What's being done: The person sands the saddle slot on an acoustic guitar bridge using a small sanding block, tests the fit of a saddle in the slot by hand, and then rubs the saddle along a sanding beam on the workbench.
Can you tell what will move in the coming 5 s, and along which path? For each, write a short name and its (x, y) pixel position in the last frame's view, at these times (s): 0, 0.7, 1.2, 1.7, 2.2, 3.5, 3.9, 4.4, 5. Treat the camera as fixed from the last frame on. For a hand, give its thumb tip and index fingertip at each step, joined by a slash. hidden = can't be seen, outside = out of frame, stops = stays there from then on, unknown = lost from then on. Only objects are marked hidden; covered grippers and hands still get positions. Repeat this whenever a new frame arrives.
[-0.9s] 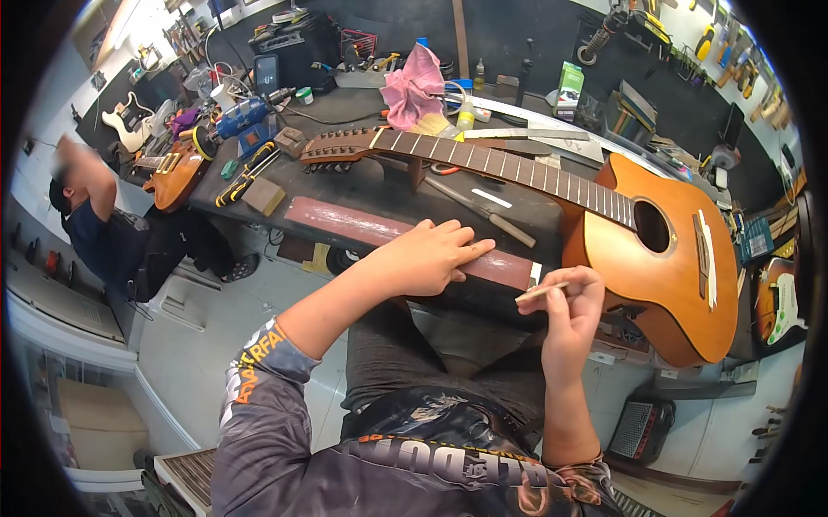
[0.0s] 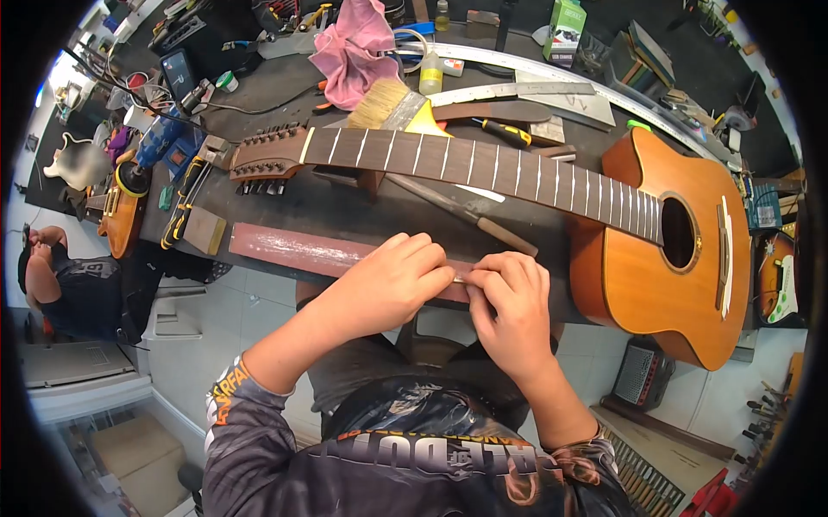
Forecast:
small cream guitar saddle: (461, 279) (452, 284) (294, 250) (297, 252) (301, 254) hidden hidden hidden hidden
left hand: (430, 293)/(443, 278) (430, 285)/(429, 279) (287, 262)/(283, 253) (328, 268)/(331, 261) (284, 254)/(290, 244) (444, 295)/(442, 296) (398, 290)/(399, 283) (311, 270)/(318, 258) (317, 276)/(317, 268)
right hand: (475, 294)/(474, 281) (461, 311)/(459, 291) (304, 278)/(304, 256) (385, 294)/(368, 268) (367, 292)/(354, 266) (486, 324)/(484, 292) (431, 316)/(431, 282) (345, 289)/(350, 279) (351, 294)/(352, 280)

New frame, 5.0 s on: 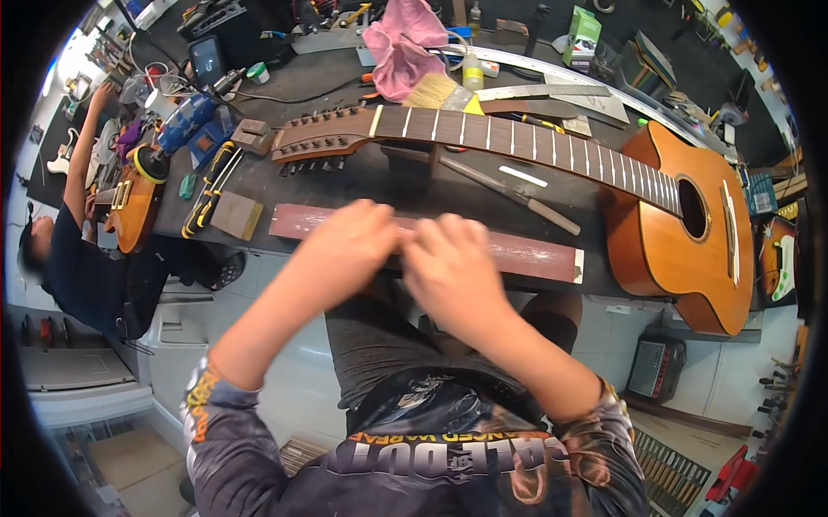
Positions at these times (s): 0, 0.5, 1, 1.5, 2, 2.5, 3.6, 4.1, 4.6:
left hand: (379, 253)/(382, 243) (493, 269)/(493, 259) (337, 242)/(341, 227) (527, 271)/(529, 262) (316, 240)/(321, 227) (520, 267)/(520, 260) (344, 246)/(354, 230) (520, 270)/(521, 261) (321, 242)/(327, 230)
right hand: (417, 269)/(420, 254) (517, 282)/(519, 262) (364, 256)/(370, 246) (554, 284)/(558, 270) (344, 249)/(348, 242) (541, 282)/(548, 279) (379, 257)/(378, 244) (546, 284)/(547, 265) (349, 247)/(353, 240)

